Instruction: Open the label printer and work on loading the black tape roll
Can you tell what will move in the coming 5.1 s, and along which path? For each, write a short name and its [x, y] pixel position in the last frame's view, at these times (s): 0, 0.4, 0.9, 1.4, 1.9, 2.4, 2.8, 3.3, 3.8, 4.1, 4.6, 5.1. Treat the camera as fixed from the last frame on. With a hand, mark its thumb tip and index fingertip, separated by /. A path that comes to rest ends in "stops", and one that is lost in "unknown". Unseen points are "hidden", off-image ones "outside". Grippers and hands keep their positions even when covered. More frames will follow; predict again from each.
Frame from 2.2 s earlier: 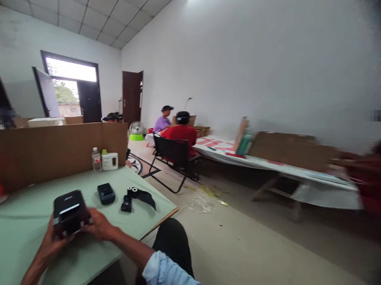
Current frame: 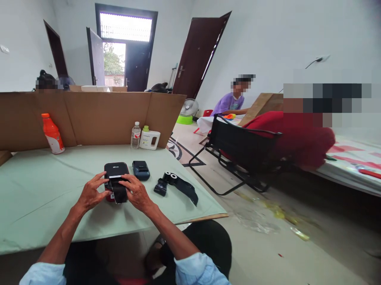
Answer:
black and red label printer: [117, 180] [116, 181] [116, 181] [117, 180] [116, 180] [119, 169] stops
black tape roll: hidden hidden hidden [116, 185] [119, 182] [110, 178] [109, 171] [111, 164] [136, 161] [160, 172] [183, 153] [184, 170]
left hand: [109, 191]/[110, 182] [108, 191]/[109, 184] [107, 192]/[109, 185] [107, 174]/[110, 167] [109, 173]/[110, 166] [103, 174]/[105, 166] [103, 177]/[106, 168] [114, 176]/[115, 172] [129, 171]/[131, 170] [147, 178]/[152, 177] [168, 154]/[172, 153] [177, 167]/[173, 163]
right hand: [126, 188]/[116, 183] [127, 189]/[120, 179] [124, 188]/[117, 176] [123, 180]/[114, 177] [124, 179]/[119, 176] [115, 177]/[110, 174] [111, 167]/[110, 171] [111, 153]/[115, 160] [148, 150]/[145, 152] [181, 167]/[177, 167] [211, 167]/[207, 168] [204, 180]/[202, 186]

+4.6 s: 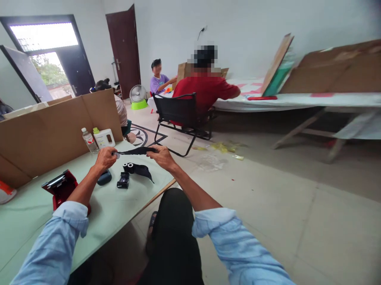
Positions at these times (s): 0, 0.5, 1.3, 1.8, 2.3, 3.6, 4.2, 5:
black and red label printer: [64, 194] [64, 194] [64, 194] [64, 194] [64, 194] [64, 194] [66, 212] [68, 213]
black tape roll: [122, 152] [134, 164] [129, 165] [129, 173] stops
black tape roll: [132, 168] [132, 168] [134, 169] [133, 168] [135, 168] [118, 195] [87, 199] [75, 209]
left hand: [114, 157]/[118, 153] [130, 163]/[128, 159] [129, 172]/[133, 163] [125, 178]/[125, 167] [131, 171]/[132, 166] [111, 197]/[117, 190] [67, 219]/[68, 210] [61, 214]/[70, 204]
right hand: [147, 153]/[146, 155] [152, 164]/[153, 170] [151, 179]/[147, 181] [150, 181]/[147, 181] [150, 181]/[148, 180] [120, 197]/[116, 184] [84, 197]/[77, 193] [77, 204]/[68, 207]

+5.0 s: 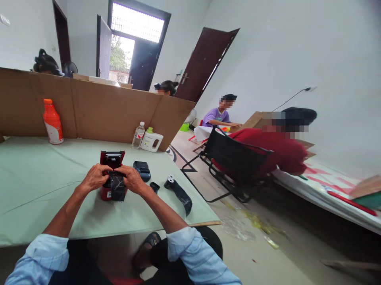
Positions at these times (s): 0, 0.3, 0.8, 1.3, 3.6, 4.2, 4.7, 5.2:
black and red label printer: [112, 179] [112, 179] [112, 179] [112, 179] [113, 164] [112, 165] [114, 170] [111, 173]
right hand: [120, 177]/[111, 173] [120, 176]/[114, 176] [119, 175]/[113, 175] [119, 176]/[110, 173] [114, 181]/[120, 165] [114, 180]/[121, 169] [115, 186]/[123, 163] [113, 188]/[117, 170]

